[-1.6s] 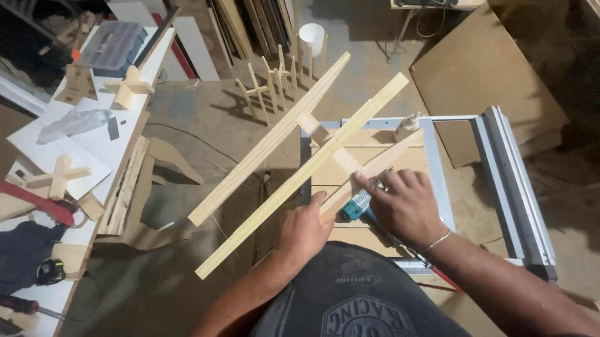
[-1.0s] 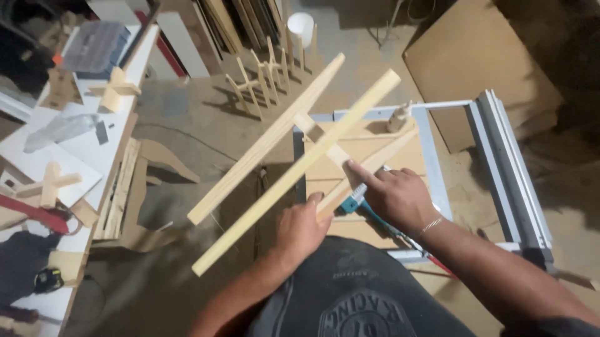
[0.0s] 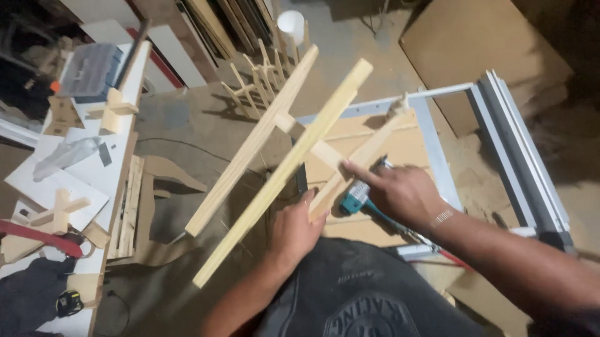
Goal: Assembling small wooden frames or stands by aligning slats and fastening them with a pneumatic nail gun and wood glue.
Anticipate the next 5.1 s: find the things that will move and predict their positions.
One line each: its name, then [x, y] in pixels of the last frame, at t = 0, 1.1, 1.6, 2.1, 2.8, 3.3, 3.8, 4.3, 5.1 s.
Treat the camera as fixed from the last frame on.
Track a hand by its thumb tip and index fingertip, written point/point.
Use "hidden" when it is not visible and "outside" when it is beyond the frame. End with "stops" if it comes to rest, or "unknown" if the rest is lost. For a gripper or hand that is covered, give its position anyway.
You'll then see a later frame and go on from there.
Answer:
tall four-legged wooden stand: [307, 140] [310, 139] [320, 140] [314, 143] [296, 143] [238, 138] [223, 156] [246, 203] [186, 281]
left hand: [325, 214]/[314, 190] [331, 213]/[319, 191] [330, 215]/[324, 186] [323, 220]/[318, 184] [313, 225]/[303, 221] [253, 213]/[260, 193] [214, 238]/[245, 217] [257, 294]/[277, 264] outside/[212, 327]
right hand: [369, 195]/[347, 163] [373, 191]/[345, 169] [363, 213]/[352, 196] [356, 237]/[335, 212] [317, 233]/[305, 204] [348, 208]/[363, 220] [302, 225]/[309, 188] [281, 322]/[276, 315] [221, 289]/[241, 312]

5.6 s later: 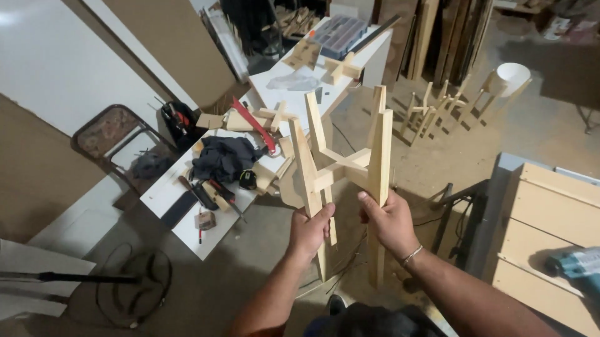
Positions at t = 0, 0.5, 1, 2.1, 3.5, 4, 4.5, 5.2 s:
tall four-legged wooden stand: [343, 167] [315, 97] [383, 60] outside outside [477, 18] [488, 2] [488, 2]
white plastic pot: [511, 78] [511, 78] [511, 78] [511, 78] [511, 78] [511, 78] [511, 78] [483, 49]
left hand: [332, 204]/[328, 224] [303, 130]/[314, 139] [358, 97]/[360, 101] [417, 44]/[412, 49] [427, 52]/[424, 59] [421, 79]/[419, 80] [428, 74]/[425, 75] [433, 71]/[429, 77]
right hand: [356, 194]/[363, 209] [380, 241]/[379, 243] [473, 135]/[460, 155] [542, 39]/[541, 48] [487, 32]/[485, 36] [471, 67]/[469, 70] [489, 69]/[500, 63] [478, 54]/[478, 57]

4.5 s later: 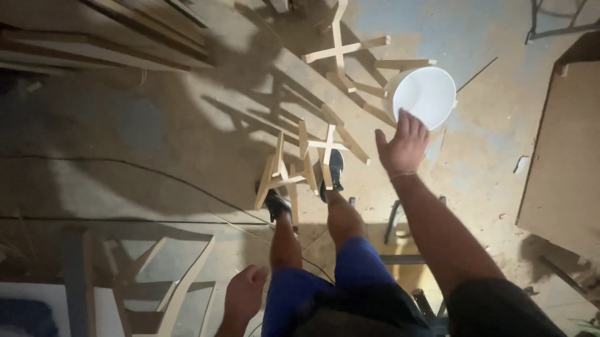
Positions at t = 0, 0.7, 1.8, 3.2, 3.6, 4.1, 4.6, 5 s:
white plastic pot: [423, 97] [358, 42] [439, 105] [411, 115] stops
left hand: [264, 269]/[259, 286] [269, 271]/[268, 282] [260, 276]/[257, 294] [247, 261]/[246, 265] [253, 239]/[253, 247] [250, 246]/[255, 261] [269, 235]/[267, 237] [265, 237]/[264, 239]
right hand: [379, 130]/[400, 111] [349, 88]/[350, 89] [410, 135]/[409, 140] [337, 211]/[352, 228] [331, 205]/[341, 209] [345, 192]/[364, 205] [326, 192]/[327, 177] [321, 191]/[327, 171]

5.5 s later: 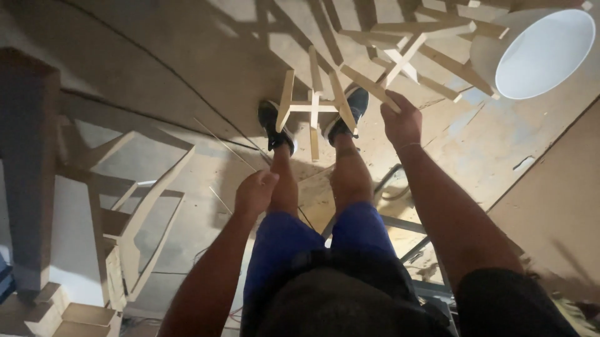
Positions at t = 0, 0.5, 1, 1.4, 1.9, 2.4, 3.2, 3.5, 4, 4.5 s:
medium wooden stand with cross brace: [401, 62] [380, 73] [382, 74] [406, 110] [457, 265] outside outside outside outside outside
left hand: [276, 173]/[271, 176] [276, 173]/[269, 177] [279, 178]/[273, 181] [281, 183]/[274, 189] [322, 208]/[316, 197] outside outside outside outside outside
right hand: [381, 106]/[386, 92] [379, 119]/[385, 95] [364, 77]/[368, 89] [391, 110]/[392, 121] [441, 273]/[432, 263] outside outside outside outside outside

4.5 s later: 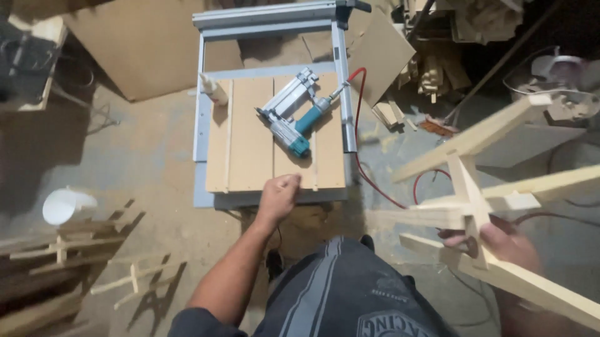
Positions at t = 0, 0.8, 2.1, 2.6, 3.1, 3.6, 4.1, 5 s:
medium wooden stand with cross brace: [472, 206] [460, 8] [257, 92] [216, 195] [253, 266] [243, 264] [276, 270] [283, 309]
notched wooden leg slat: hidden hidden [286, 68] [220, 157] [251, 144] [239, 142] stops
notched wooden leg slat: hidden hidden [200, 119] [247, 178] [273, 237] [261, 232] [260, 243] [247, 139]
notched wooden leg slat: hidden hidden [288, 156] [284, 201] [319, 259] [305, 263] [306, 295] [333, 318]
left hand: [298, 176]/[285, 193] [424, 96]/[386, 48] [289, 132]/[266, 134] [227, 217]/[221, 221] [274, 293]/[269, 287] [264, 292]/[257, 285] [275, 300]/[277, 289] outside
right hand: [462, 247]/[459, 224] [474, 30]/[448, 70] [346, 93]/[332, 96] [239, 161]/[221, 150] [259, 154]/[251, 157] [265, 192]/[248, 195] [303, 195]/[325, 208] [256, 144]/[245, 135]

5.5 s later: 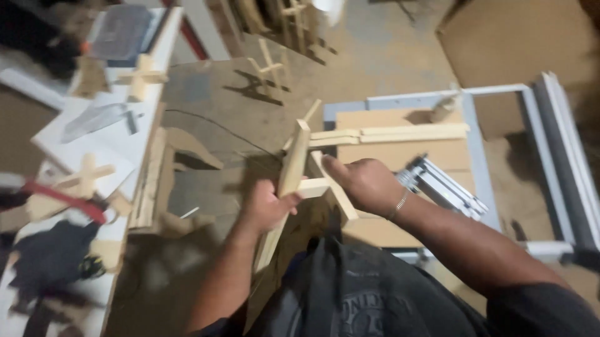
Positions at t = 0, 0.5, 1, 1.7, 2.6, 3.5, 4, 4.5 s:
medium wooden stand with cross brace: [323, 187] [403, 222] [449, 248] [440, 225] [377, 173] hidden hidden hidden
notched wooden leg slat: [284, 195] [180, 163] [373, 142] [389, 146] [376, 144] hidden hidden hidden
left hand: [309, 189]/[296, 209] [147, 164]/[171, 159] [336, 148]/[334, 145] [326, 147]/[318, 152] [223, 171]/[230, 192] [170, 154]/[137, 149] unknown
right hand: [341, 182]/[322, 157] [390, 228]/[395, 197] [424, 246]/[445, 222] [430, 238]/[442, 201] [373, 182]/[385, 168] [272, 137]/[275, 135] [277, 144]/[284, 138] [292, 137]/[297, 136]

